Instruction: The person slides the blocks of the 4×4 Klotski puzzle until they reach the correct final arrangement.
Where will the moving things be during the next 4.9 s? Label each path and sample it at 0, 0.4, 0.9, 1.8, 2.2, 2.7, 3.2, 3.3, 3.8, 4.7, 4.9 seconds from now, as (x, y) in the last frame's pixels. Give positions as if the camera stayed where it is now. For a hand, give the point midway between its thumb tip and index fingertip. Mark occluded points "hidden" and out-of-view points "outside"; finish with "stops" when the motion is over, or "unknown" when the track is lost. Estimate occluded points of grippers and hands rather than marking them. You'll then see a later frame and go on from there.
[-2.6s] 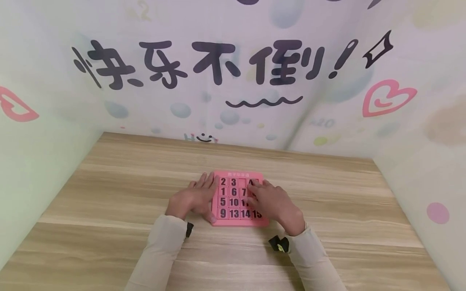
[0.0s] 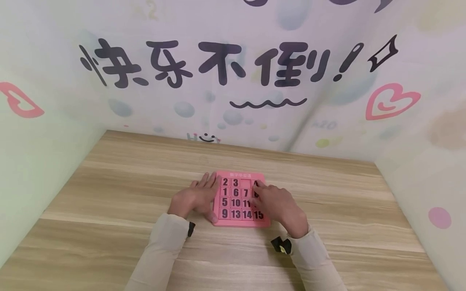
right hand: (250, 196) (243, 185) (238, 184) (231, 192) (231, 192) (232, 192) stops

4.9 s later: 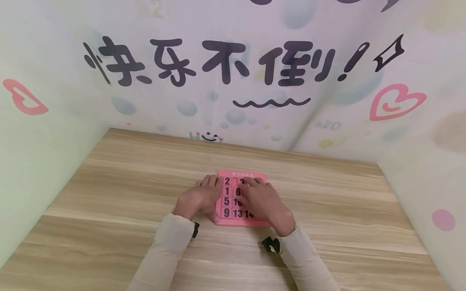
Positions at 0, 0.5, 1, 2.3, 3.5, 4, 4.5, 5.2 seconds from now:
right hand: (237, 191) (237, 191) (238, 192) (241, 194) (231, 190) stops

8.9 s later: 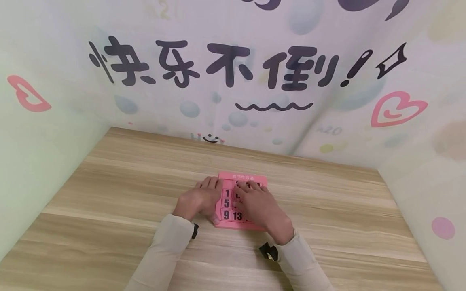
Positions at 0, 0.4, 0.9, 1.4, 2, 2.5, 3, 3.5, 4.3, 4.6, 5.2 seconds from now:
pink number 1 tile: (227, 193) (228, 193) (228, 193) (227, 192) (227, 191) (227, 189) (228, 187) stops
right hand: (232, 196) (227, 203) stops

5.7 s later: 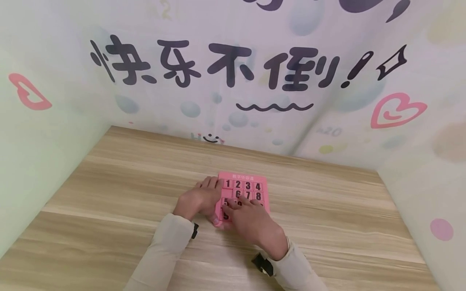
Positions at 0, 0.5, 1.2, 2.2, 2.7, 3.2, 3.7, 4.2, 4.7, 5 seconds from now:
pink number 5 tile: (226, 203) (226, 201) (227, 200) (227, 195) stops
right hand: (221, 215) (220, 214) (219, 212) (221, 208) (221, 206) (221, 206) (233, 204) (232, 220) (227, 227) (227, 227)

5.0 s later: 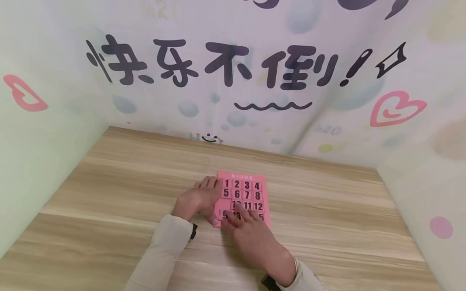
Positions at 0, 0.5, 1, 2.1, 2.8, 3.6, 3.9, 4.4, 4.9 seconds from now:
pink number 9 tile: (225, 215) (225, 214) (225, 212) (226, 207) (226, 204) stops
right hand: (226, 227) (226, 227) (226, 225) (226, 218) (224, 217) (238, 225) stops

